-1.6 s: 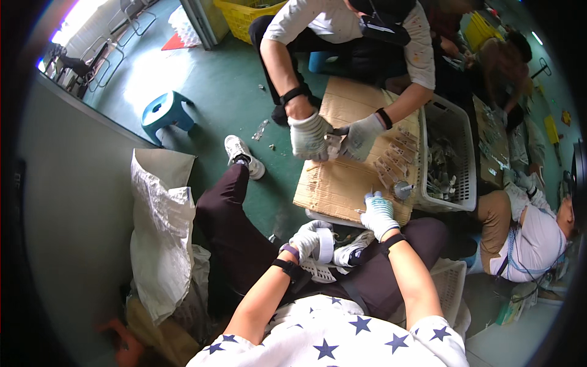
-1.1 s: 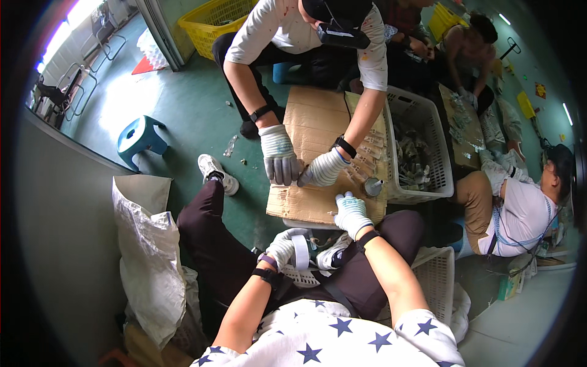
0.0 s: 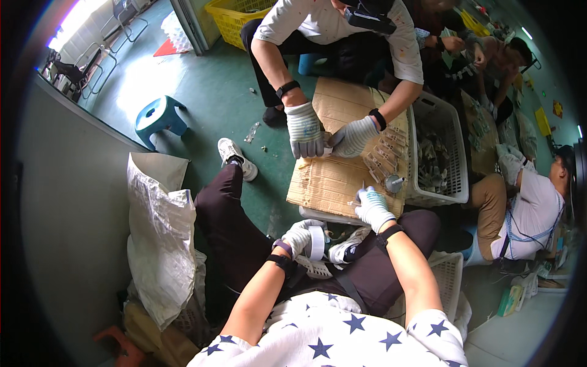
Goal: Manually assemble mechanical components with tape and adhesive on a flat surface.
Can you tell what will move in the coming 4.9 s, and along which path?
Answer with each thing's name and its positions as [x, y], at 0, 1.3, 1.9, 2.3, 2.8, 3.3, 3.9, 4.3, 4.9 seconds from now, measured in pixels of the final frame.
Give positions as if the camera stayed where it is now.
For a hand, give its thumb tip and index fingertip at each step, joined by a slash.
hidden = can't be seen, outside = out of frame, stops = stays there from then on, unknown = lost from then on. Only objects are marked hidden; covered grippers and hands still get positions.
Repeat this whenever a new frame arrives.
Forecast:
white tape roll: [316, 242] [316, 254] [315, 256] [313, 258] [312, 246] [332, 212] [338, 175] [320, 219] [323, 219]
white T-shaped plastic rod: [354, 202] hidden [305, 222] [325, 209] [351, 191] [358, 198] stops
left hand: [321, 233]/[324, 224] [316, 243]/[321, 241] [314, 242]/[317, 241] [315, 246]/[315, 241] [317, 233]/[320, 226] [326, 194]/[331, 181] [334, 134]/[318, 113] [329, 99]/[304, 90] [335, 101]/[304, 88]
right hand: [360, 208]/[362, 196] [312, 227]/[317, 193] [308, 222]/[314, 196] [312, 227]/[310, 203] [356, 199]/[367, 175] [333, 217]/[322, 216] [329, 193]/[322, 188] [321, 233]/[306, 229] [332, 226]/[307, 230]

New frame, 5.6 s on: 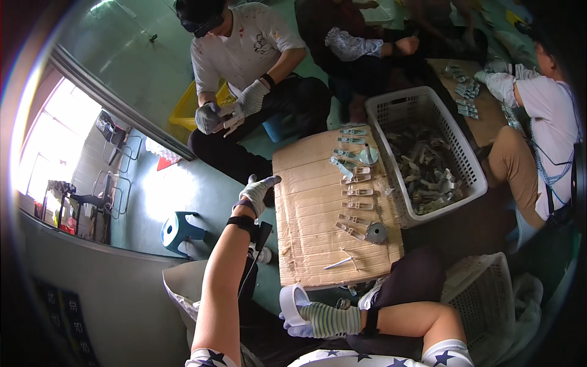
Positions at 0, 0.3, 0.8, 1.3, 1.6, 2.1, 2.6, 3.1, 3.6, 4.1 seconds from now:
white tape roll: [293, 306] [290, 304] [292, 303] [293, 304] [293, 304] [294, 303] [293, 298] [296, 264] [293, 307] [302, 311]
left hand: [275, 177]/[255, 177] [273, 184]/[262, 172] [276, 179]/[251, 174] [278, 178]/[252, 175] [277, 177]/[256, 176] [282, 181]/[263, 174] [283, 174]/[263, 174] [280, 179]/[263, 174] [293, 293]/[299, 281] [306, 304]/[315, 294]
right hand: [298, 310]/[285, 313] [291, 316]/[281, 315] [292, 323]/[283, 315] [295, 333]/[282, 319] [293, 340]/[282, 318] [299, 306]/[289, 312] [289, 333]/[281, 325] [291, 290]/[285, 278] [285, 317]/[279, 305] [280, 324]/[275, 316]

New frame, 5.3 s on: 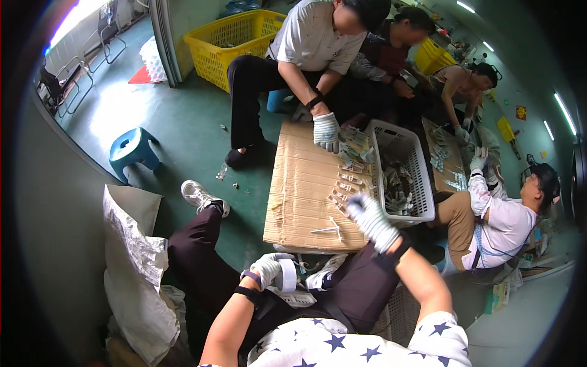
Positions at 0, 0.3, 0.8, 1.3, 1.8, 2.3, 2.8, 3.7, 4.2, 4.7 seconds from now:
white tape roll: [286, 274] [286, 276] [289, 280] [290, 282] [292, 280] [294, 279] [296, 278] stops
strip of teal clips: [352, 147] [352, 147] [352, 147] [341, 144] [355, 132] [333, 139] [301, 150] [283, 162] stops
right hand: [347, 213]/[345, 209] [380, 176]/[380, 173] [354, 162]/[355, 160] [357, 131]/[357, 127] [355, 120]/[352, 120] [347, 106]/[328, 115] [311, 155]/[308, 155] [294, 169]/[289, 172] [292, 176]/[289, 183] [292, 180]/[291, 188]

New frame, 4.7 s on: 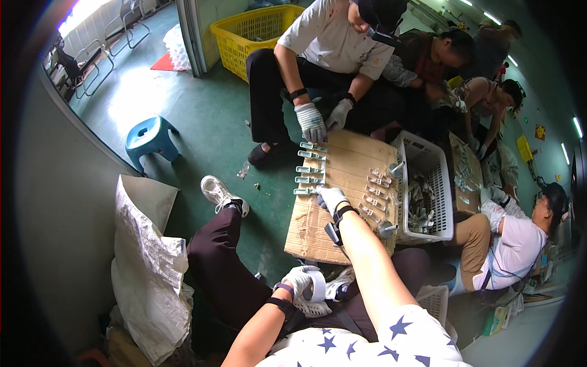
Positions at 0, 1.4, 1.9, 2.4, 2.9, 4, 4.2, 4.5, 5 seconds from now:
white T-shaped plastic rod: [351, 245] [351, 245] [351, 245] [351, 245] [348, 243] [358, 245] [360, 250] [365, 248] [356, 240]
strip of teal clips: [310, 170] [361, 199] stops
left hand: [317, 278]/[320, 271] [314, 274]/[316, 270] [313, 274]/[316, 271] [311, 274]/[315, 270] [307, 284]/[313, 271] stops
right hand: [318, 187]/[316, 196] [353, 260]/[354, 259] [356, 248]/[356, 253] [361, 247]/[363, 248] [355, 244]/[357, 232] [362, 240]/[359, 233] [359, 238]/[358, 237] [366, 235]/[359, 238] [356, 239]/[354, 234]

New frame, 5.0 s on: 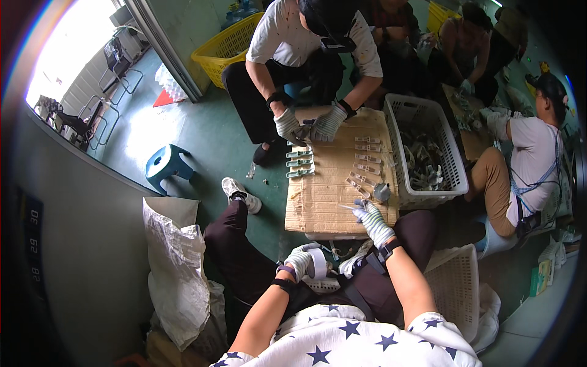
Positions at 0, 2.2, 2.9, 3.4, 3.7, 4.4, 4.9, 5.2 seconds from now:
white T-shaped plastic rod: [351, 207] [343, 214] [361, 207] hidden hidden hidden [267, 230] [267, 230]
right hand: [355, 207]/[353, 204] [345, 220]/[343, 213] [362, 210]/[367, 184] [351, 213]/[346, 204] [338, 269]/[333, 268] [341, 260]/[340, 260] [392, 206]/[391, 208] [397, 215]/[395, 213]

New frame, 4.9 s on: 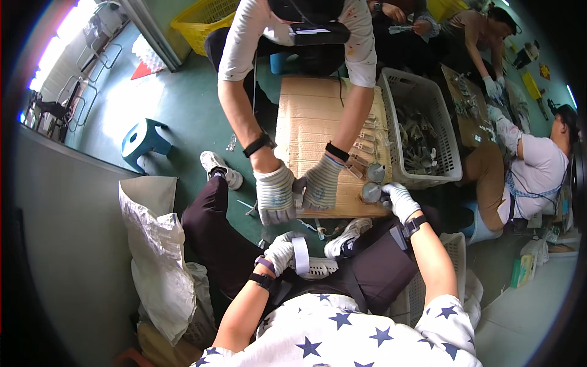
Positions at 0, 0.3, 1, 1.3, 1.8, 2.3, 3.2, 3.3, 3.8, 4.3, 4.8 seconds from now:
white tape roll: [300, 255] [300, 249] [319, 255] [329, 275] [330, 276] [330, 277] [311, 252] [311, 250] [311, 250] [312, 253] [312, 256]
white T-shaped plastic rod: [249, 207] [249, 207] [249, 207] [253, 206] [259, 205] [264, 203] [345, 187] [355, 190] [352, 190] [346, 194] [342, 192]
left hand: [304, 239]/[306, 235] [306, 236]/[308, 229] [315, 241]/[321, 237] [329, 249]/[334, 242] [331, 252]/[335, 245] [332, 250]/[334, 244] [310, 246]/[317, 235] [310, 244]/[316, 234] [314, 241]/[315, 238] [313, 251]/[317, 248] [313, 249]/[318, 245]
right hand: [385, 188]/[383, 189] [391, 200]/[388, 197] [249, 220]/[250, 216] [258, 219]/[257, 209] [257, 219]/[257, 213] [263, 217]/[265, 217] [353, 201]/[350, 190] [358, 201]/[359, 193] [351, 196]/[349, 182] [349, 205]/[343, 189] [341, 200]/[339, 197]

